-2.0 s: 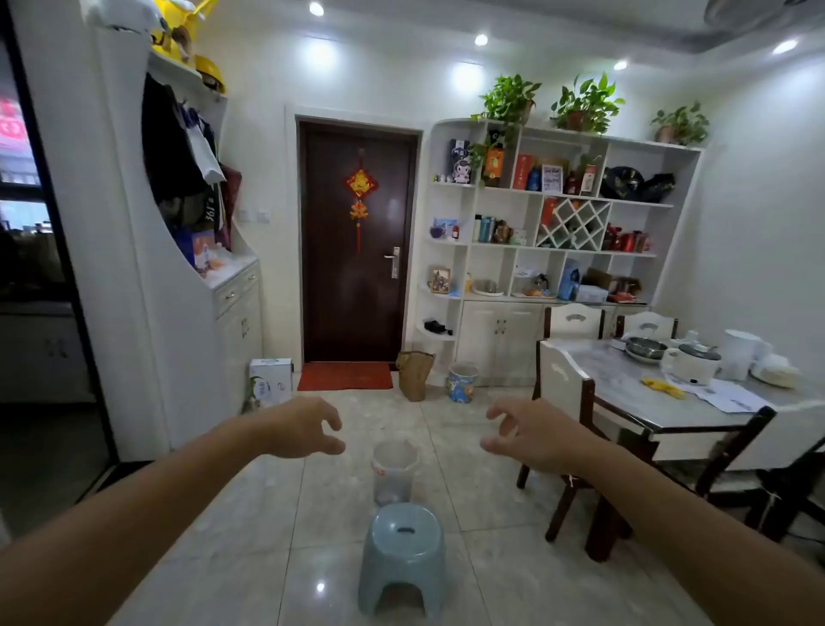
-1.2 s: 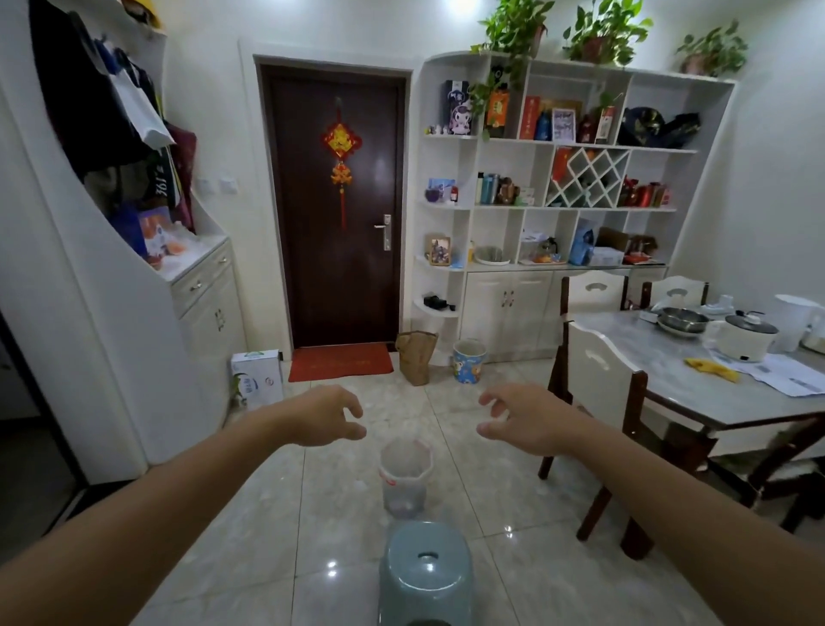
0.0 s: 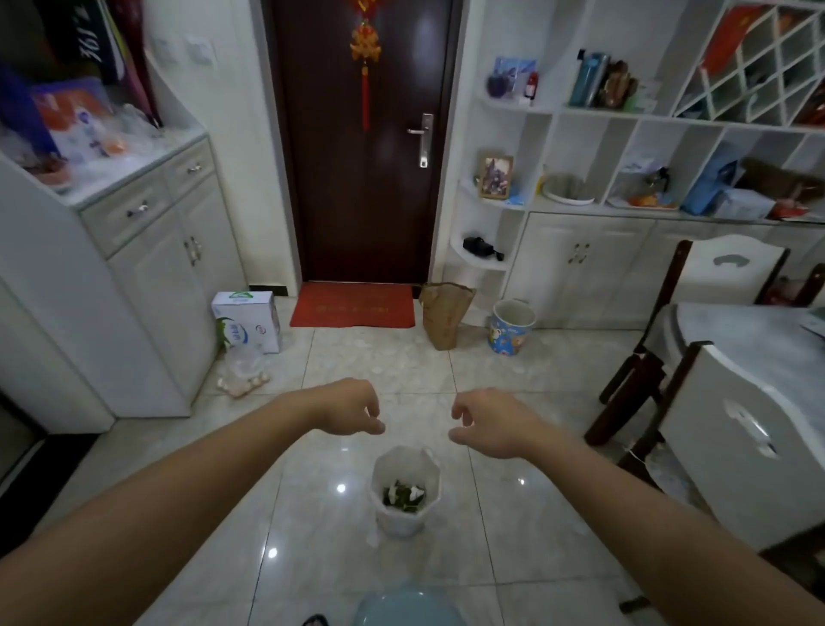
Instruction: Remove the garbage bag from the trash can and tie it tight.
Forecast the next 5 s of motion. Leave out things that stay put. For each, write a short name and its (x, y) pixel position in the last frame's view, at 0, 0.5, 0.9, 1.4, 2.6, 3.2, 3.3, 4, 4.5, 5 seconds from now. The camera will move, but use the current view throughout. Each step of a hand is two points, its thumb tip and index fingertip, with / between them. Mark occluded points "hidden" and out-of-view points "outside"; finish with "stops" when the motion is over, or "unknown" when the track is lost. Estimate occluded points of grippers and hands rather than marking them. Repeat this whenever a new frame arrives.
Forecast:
left hand: (388, 424)/(377, 414) (382, 335)/(379, 334) (407, 342)/(399, 343) (391, 395)/(387, 398) (364, 468)/(367, 483) (363, 479)/(366, 481) (364, 485)/(367, 484) (358, 483)/(365, 479) (371, 470)/(363, 485) (370, 468)/(369, 480)
right hand: (446, 431)/(452, 413) (411, 343)/(420, 339) (433, 343)/(433, 341) (421, 398)/(420, 394) (433, 465)/(436, 460) stops

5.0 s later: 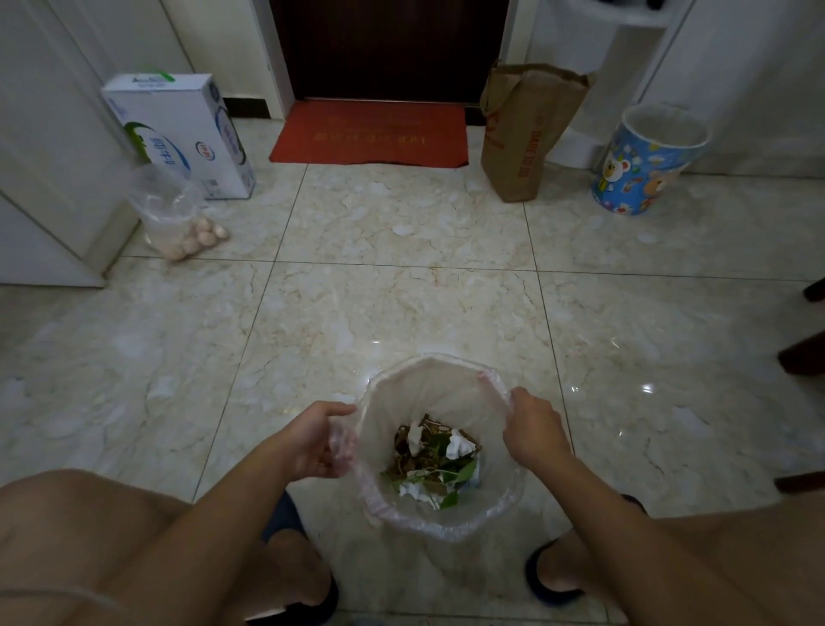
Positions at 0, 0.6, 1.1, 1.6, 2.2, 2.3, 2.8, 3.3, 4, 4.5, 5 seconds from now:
translucent garbage bag with scraps: (434, 454) (428, 458) (426, 464) (423, 474) (424, 475) (422, 477) (423, 490) (418, 495) (421, 493) (426, 496) (425, 500)
white octagonal trash can: (438, 448) (431, 451) (430, 461) (427, 470) (430, 469) (428, 471) (429, 482) (421, 488) (426, 489) (431, 491) (431, 494)
left hand: (358, 412)/(356, 437) (365, 378)/(360, 394) (382, 370)/(376, 373) (403, 373)/(378, 385) (392, 361)/(393, 371) (393, 365)/(387, 372) (383, 402)/(394, 408) (364, 418)/(364, 427) (399, 384)/(411, 394) (431, 398)/(452, 397) (407, 435)/(417, 392)
right hand: (512, 420)/(513, 406) (505, 421)/(502, 405) (501, 421)/(493, 404) (491, 422)/(480, 406) (490, 419)/(477, 405) (485, 422)/(472, 404) (473, 426)/(451, 398) (464, 430)/(440, 399) (454, 419)/(460, 383) (475, 406)/(472, 420) (482, 431)/(482, 424)

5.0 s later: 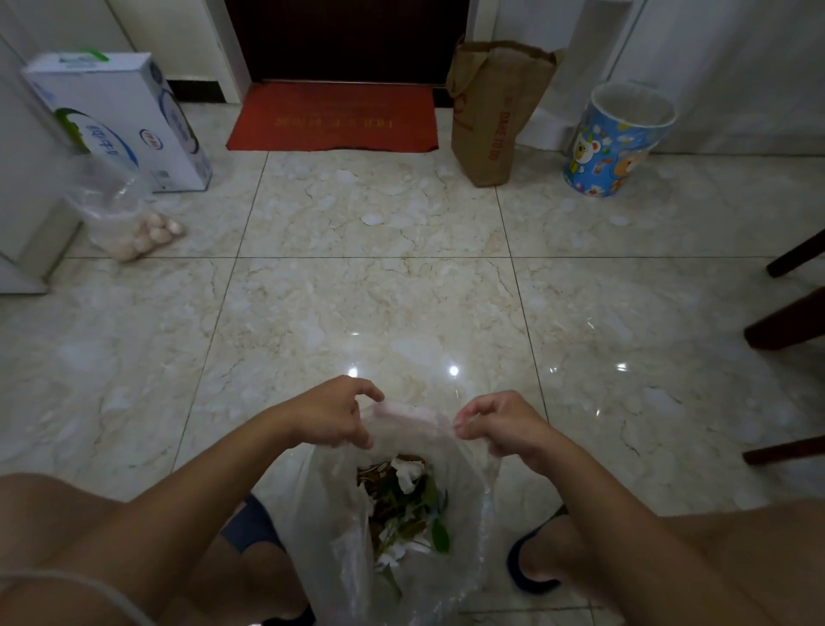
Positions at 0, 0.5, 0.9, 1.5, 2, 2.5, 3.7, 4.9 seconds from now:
translucent garbage bag with scraps: (398, 510) (398, 513) (406, 463) (405, 461) (404, 473) (404, 477) (407, 485) (406, 478)
white octagonal trash can: (402, 506) (388, 524) (387, 484) stops
left hand: (377, 442)/(387, 394) (329, 437)/(320, 426) (339, 381)/(339, 371) (320, 415)/(321, 430) (348, 425)/(336, 439) (337, 421)/(339, 444) (360, 465)/(346, 453) (353, 555)/(359, 548)
right hand: (456, 433)/(456, 425) (453, 453)/(467, 457) (466, 412)/(478, 426) (472, 428)/(500, 451) (482, 497)/(494, 502) (485, 528)/(504, 522) (477, 527)/(483, 502) (482, 500)/(494, 495)

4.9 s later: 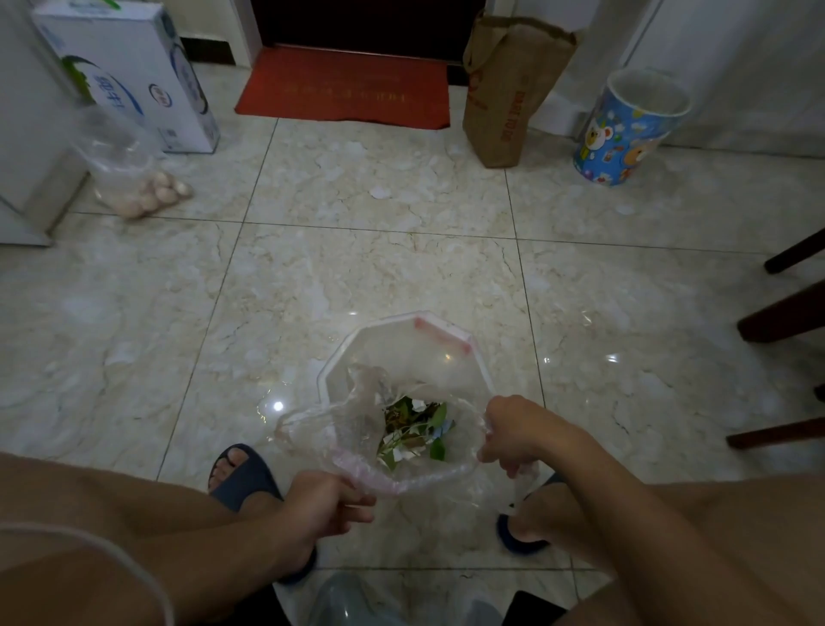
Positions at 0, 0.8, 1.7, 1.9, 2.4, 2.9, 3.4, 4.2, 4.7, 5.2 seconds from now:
translucent garbage bag with scraps: (410, 432) (411, 438) (405, 414) (399, 405) (413, 405) (420, 423) (417, 409) (407, 406) stops
left hand: (356, 500)/(362, 495) (353, 510)/(356, 525) (352, 352)/(353, 358) (366, 333)/(366, 347) (392, 338)/(427, 302) (455, 385)/(470, 322) (439, 366)/(432, 331) (297, 352)/(299, 343) (330, 349)/(314, 357) (294, 352)/(294, 347)
right hand: (482, 455)/(494, 450) (485, 445)/(495, 447) (494, 326)/(461, 328) (506, 303)/(474, 314) (442, 352)/(438, 340) (420, 358)/(413, 360) (453, 357)/(463, 364) (530, 357)/(528, 347) (544, 333)/(552, 339) (547, 356)/(549, 350)

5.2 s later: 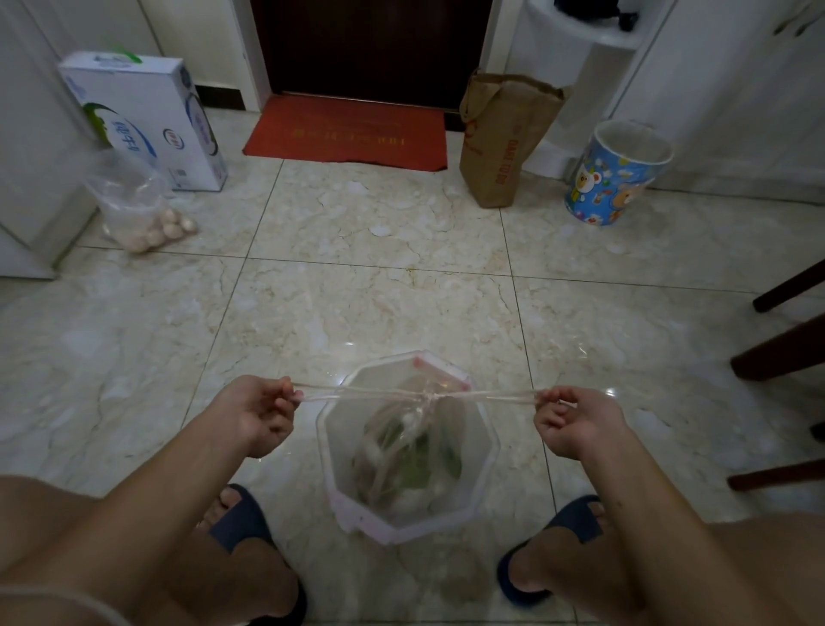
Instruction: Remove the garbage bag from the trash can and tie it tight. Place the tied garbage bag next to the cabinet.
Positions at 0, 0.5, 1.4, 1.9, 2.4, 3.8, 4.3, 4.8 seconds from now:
translucent garbage bag with scraps: (409, 452) (399, 445) (416, 143) hidden hidden outside outside outside
left hand: (295, 393)/(295, 389) (366, 341)/(384, 350) (402, 78)/(433, 87) unknown
right hand: (544, 398)/(546, 392) (422, 353)/(402, 353) (447, 88)/(398, 70) unknown

